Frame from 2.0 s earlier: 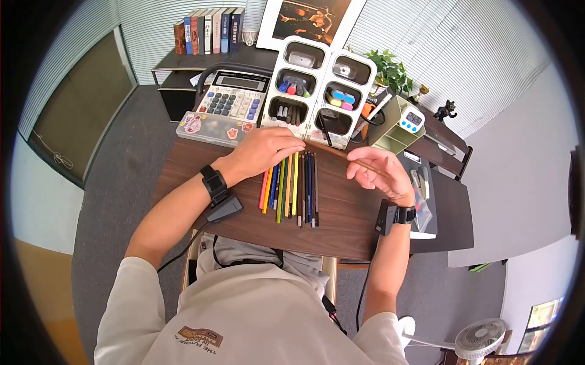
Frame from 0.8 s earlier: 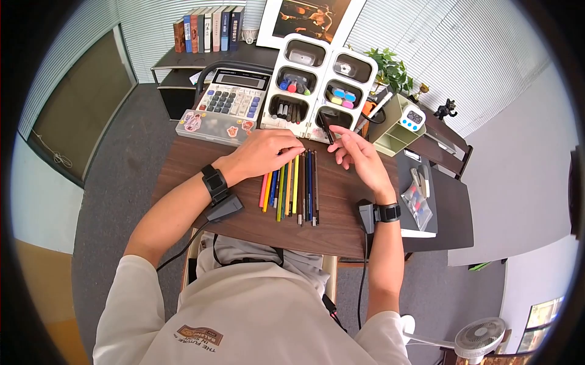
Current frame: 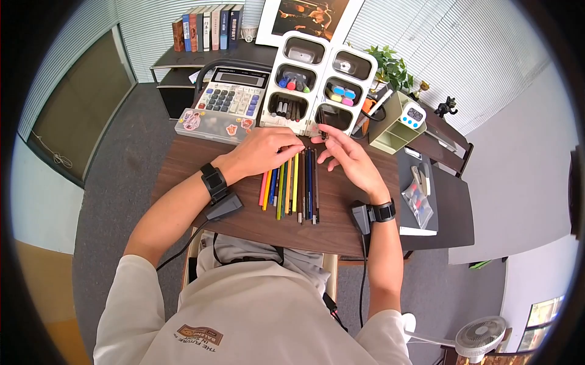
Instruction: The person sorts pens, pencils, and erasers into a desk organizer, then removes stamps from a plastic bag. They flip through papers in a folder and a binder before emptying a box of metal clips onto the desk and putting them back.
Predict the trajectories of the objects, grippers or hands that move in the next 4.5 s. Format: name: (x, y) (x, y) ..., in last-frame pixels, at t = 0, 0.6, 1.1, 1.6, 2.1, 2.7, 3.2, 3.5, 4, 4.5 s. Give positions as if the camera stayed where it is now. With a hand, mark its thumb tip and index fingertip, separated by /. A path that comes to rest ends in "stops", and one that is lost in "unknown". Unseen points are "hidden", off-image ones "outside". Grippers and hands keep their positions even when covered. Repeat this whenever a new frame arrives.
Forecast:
dark gray pencil: (317, 184) (317, 184) (334, 174) (335, 176) (362, 155) (337, 130) (328, 126) (327, 126) (327, 126) hidden
left hand: (298, 150)/(298, 147) (298, 150)/(298, 146) (298, 151)/(299, 147) (303, 165)/(307, 155) (301, 148)/(306, 135) (298, 145)/(306, 134) (298, 146)/(304, 136) stops
right hand: (329, 141)/(319, 127) (328, 162)/(329, 163) (329, 170)/(334, 167) (322, 171)/(317, 165) (388, 159)/(351, 154) (345, 141)/(337, 135) (336, 142)/(330, 128) (338, 146)/(333, 146) (313, 176)/(317, 162) (314, 173)/(317, 160)

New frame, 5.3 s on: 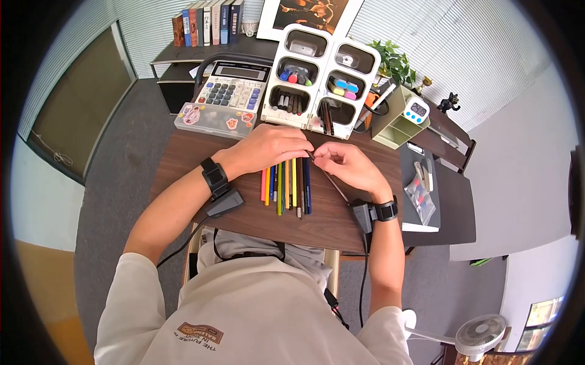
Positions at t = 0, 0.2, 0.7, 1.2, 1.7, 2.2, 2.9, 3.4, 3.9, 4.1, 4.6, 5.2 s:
dark brown pencil with silver end: (329, 178) (337, 167) (358, 132) (337, 121) (331, 120) (330, 120) hidden hidden hidden hidden hidden hidden
dark blue pencil: (308, 180) (308, 180) (308, 180) (308, 180) (308, 180) (307, 178) (324, 175) (336, 135) (350, 119) (358, 115) (337, 118) (334, 120)
left hand: (303, 156)/(309, 147) (303, 148)/(307, 139) (299, 135)/(307, 121) (300, 136)/(308, 126) (300, 137)/(307, 128) (299, 137)/(306, 129) (303, 153)/(310, 145) (298, 134)/(301, 126) (296, 128)/(304, 114) (296, 129)/(304, 117) stops
right hand: (318, 163)/(316, 162) (332, 165)/(322, 157) (404, 148)/(362, 134) (351, 128)/(340, 123) (344, 129)/(337, 120) (314, 163)/(317, 156) (319, 162)/(320, 161) (368, 140)/(339, 136) (392, 129)/(368, 123) (388, 126)/(369, 122) (351, 127)/(341, 120) (318, 161)/(319, 157)

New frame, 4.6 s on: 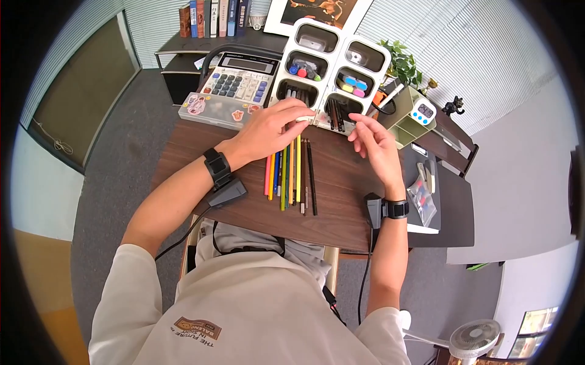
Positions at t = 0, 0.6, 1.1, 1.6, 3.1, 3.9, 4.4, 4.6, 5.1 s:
black pencil: (312, 178) (312, 178) (312, 179) (333, 163) (357, 125) (345, 117) stops
right hand: (359, 124)/(349, 117) (324, 157)/(325, 153) (312, 165)/(322, 154) (326, 157)/(329, 154) (387, 145)/(365, 129) (355, 127)/(349, 119) (354, 129)/(348, 121) (352, 130)/(346, 122) (337, 142)/(334, 138)

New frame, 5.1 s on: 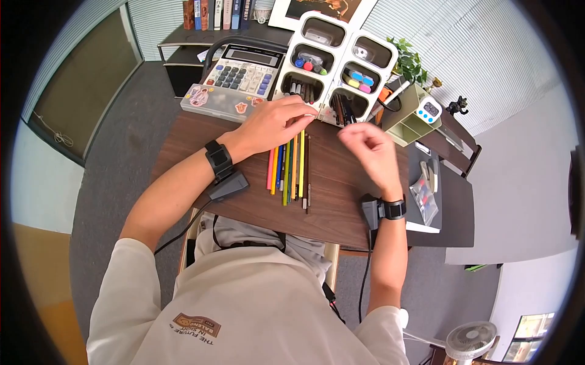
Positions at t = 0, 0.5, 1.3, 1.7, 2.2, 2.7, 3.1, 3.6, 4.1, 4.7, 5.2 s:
dark brown pencil with silver end: (305, 172) (305, 172) (305, 173) (347, 165) (347, 165) (352, 147) (350, 150) (310, 95) (309, 95) (389, 115) (357, 111)
brown pencil with dark tip: (309, 174) (309, 174) (309, 175) (350, 168) (351, 168) (350, 151) (349, 154) (316, 93) (303, 98) stops
bright yellow pencil: (302, 162) (302, 162) (302, 164) (330, 149) (324, 151) stops
left hand: (309, 119)/(315, 114) (308, 119)/(314, 114) (307, 119)/(312, 116) (308, 123)/(312, 119) (308, 119)/(316, 114) (319, 156)/(327, 142) (323, 175)/(323, 165) (319, 131)/(324, 124) (320, 126)/(326, 122) (315, 125)/(319, 122) (316, 126)/(320, 123)
right hand: (342, 138)/(340, 133) (344, 136)/(335, 136) (303, 168)/(304, 149) (332, 152)/(333, 138) (330, 148)/(331, 142) (357, 138)/(352, 135) (351, 146)/(345, 142) (324, 142)/(326, 120) (343, 130)/(339, 121) (436, 125)/(431, 116) (369, 121)/(370, 114)

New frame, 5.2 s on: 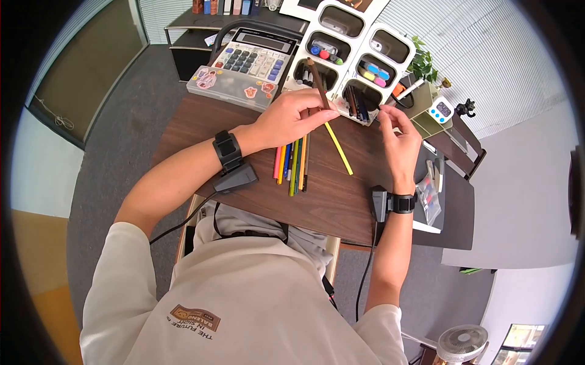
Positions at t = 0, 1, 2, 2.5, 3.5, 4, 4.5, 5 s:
brown pencil with dark tip: (319, 87) (352, 108) (342, 101) (385, 102) (368, 109) (366, 109) (365, 108) (362, 106)
left hand: (329, 116)/(333, 113) (334, 140)/(322, 132) (319, 78)/(326, 96) (319, 75)/(331, 105) (322, 80)/(331, 107) (322, 81)/(329, 108) unknown
right hand: (382, 115)/(383, 108) (348, 132)/(352, 119) (385, 133)/(361, 116) (407, 116)/(396, 108) (381, 113)/(376, 116) (375, 114)/(375, 113) (370, 117)/(373, 109) (365, 120)/(369, 110)

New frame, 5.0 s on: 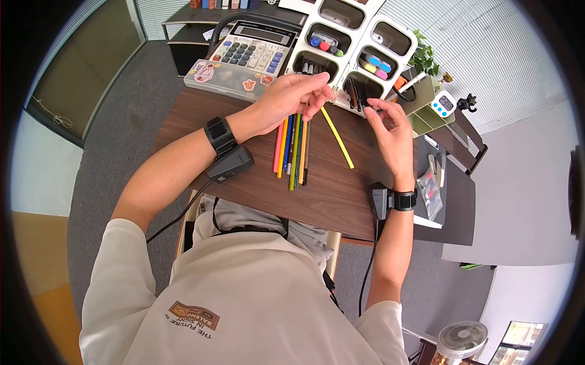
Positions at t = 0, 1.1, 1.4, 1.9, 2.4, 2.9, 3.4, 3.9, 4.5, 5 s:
bright yellow pencil: (336, 136) (336, 136) (336, 136) (336, 136) (336, 136) (343, 135) (337, 114) (373, 109) (368, 101) (365, 97)
left hand: (324, 74)/(331, 101) (325, 77)/(331, 102) (325, 77)/(331, 103) (324, 77)/(332, 103) (325, 79)/(331, 103) (329, 89)/(321, 116) (326, 78)/(325, 102) (322, 70)/(328, 103) (325, 73)/(328, 106) (325, 76)/(328, 106)
right hand: (366, 113)/(370, 103) (369, 117)/(369, 102) (367, 117)/(370, 101) (389, 115)/(392, 105) (346, 144)/(355, 145) (347, 147)/(348, 148) (358, 145)/(348, 126) (386, 142)/(382, 127) (375, 119)/(371, 110) (380, 113)/(377, 106)

